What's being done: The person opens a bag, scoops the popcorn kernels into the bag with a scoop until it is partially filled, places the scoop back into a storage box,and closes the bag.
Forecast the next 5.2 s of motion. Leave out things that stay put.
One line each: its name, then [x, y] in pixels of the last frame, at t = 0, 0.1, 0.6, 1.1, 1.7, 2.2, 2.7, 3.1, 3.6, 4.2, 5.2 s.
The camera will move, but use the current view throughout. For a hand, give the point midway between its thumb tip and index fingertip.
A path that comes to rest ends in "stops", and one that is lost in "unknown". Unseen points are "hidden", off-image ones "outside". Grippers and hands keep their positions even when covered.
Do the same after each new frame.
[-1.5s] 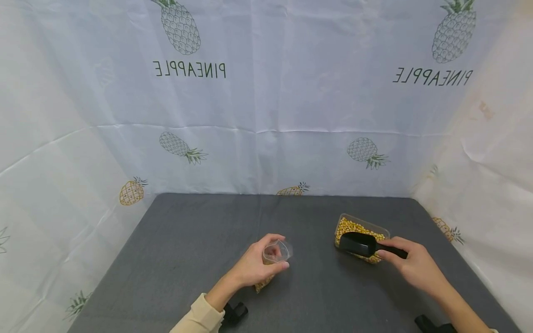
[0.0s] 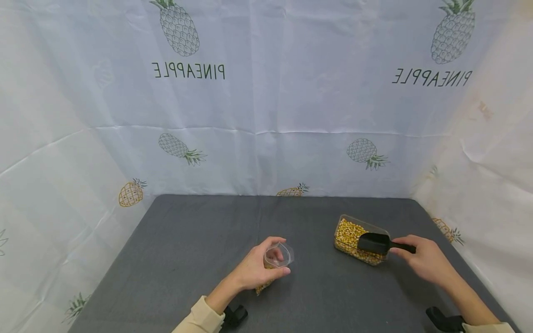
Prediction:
black plastic scoop: [381, 243] [381, 243] [378, 245] [375, 245] [370, 244] [366, 244] [368, 244] [372, 244] [375, 245] [374, 243] [357, 244]
right hand: [394, 250] [394, 250] [391, 250] [385, 251] [379, 251] [372, 251] [376, 250] [381, 250] [386, 252] [388, 251] [371, 249]

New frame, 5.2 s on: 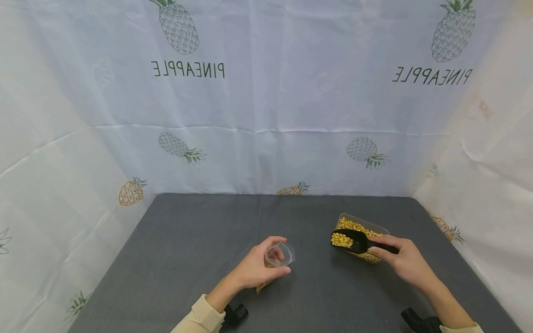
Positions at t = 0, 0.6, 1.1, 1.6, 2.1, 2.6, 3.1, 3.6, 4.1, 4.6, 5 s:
black plastic scoop: [357, 242] [347, 245] [338, 248] [329, 248] [320, 247] [314, 247] [310, 247] [307, 247] [306, 249] [302, 250] [300, 250]
right hand: [371, 248] [361, 250] [352, 252] [343, 251] [335, 249] [328, 249] [321, 251] [317, 252] [316, 253] [311, 255] [309, 255]

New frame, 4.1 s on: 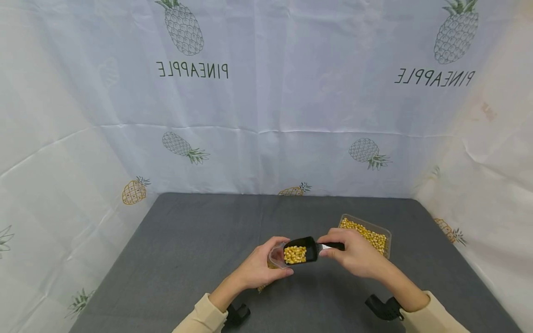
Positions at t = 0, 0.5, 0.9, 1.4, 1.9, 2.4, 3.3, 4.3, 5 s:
black plastic scoop: [308, 249] [304, 250] [302, 250] [301, 251] [301, 250] [304, 250] [322, 250] [348, 248] [366, 245]
right hand: [318, 252] [313, 254] [311, 255] [310, 256] [312, 256] [314, 255] [335, 255] [362, 254] [380, 251]

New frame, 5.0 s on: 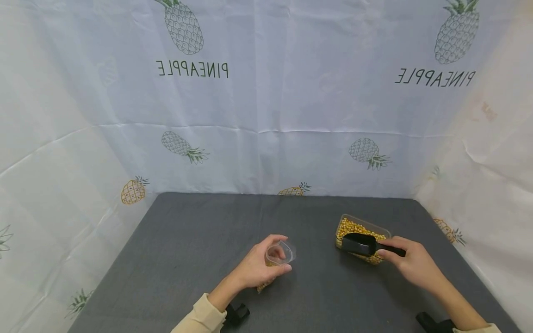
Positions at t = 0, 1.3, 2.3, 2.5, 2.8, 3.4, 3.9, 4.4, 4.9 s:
black plastic scoop: [366, 245] [387, 237] [382, 235] [379, 235] [374, 236] [369, 235] [371, 235] stops
right hand: [380, 251] [401, 242] [393, 239] [389, 240] [384, 241] [378, 242] [379, 241] [385, 242] [388, 245]

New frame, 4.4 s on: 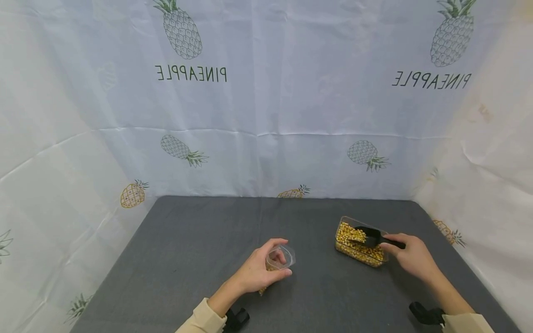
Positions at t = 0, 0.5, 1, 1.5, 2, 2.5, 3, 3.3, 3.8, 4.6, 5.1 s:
black plastic scoop: [373, 238] [374, 239] [367, 240] [353, 240] [343, 240] [332, 243] [318, 248] [313, 250] [307, 252] [303, 250] [301, 250]
right hand: [384, 244] [387, 246] [381, 246] [366, 245] [355, 245] [345, 246] [330, 252] [325, 253] [318, 257] [311, 254] [311, 256]

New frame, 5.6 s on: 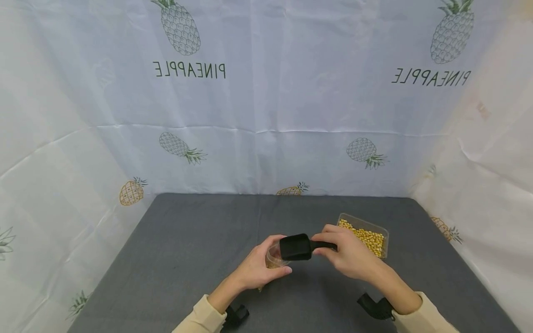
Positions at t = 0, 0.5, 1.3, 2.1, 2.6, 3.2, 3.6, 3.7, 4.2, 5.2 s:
black plastic scoop: [301, 247] [318, 243] [355, 238] [375, 240] stops
left hand: [289, 255] [289, 254] [282, 249] [280, 245] [278, 246] [266, 235] stops
right hand: [313, 253] [330, 248] [370, 245] [389, 247] [389, 252] [378, 251] [354, 254] [348, 256] [317, 264] [280, 266]

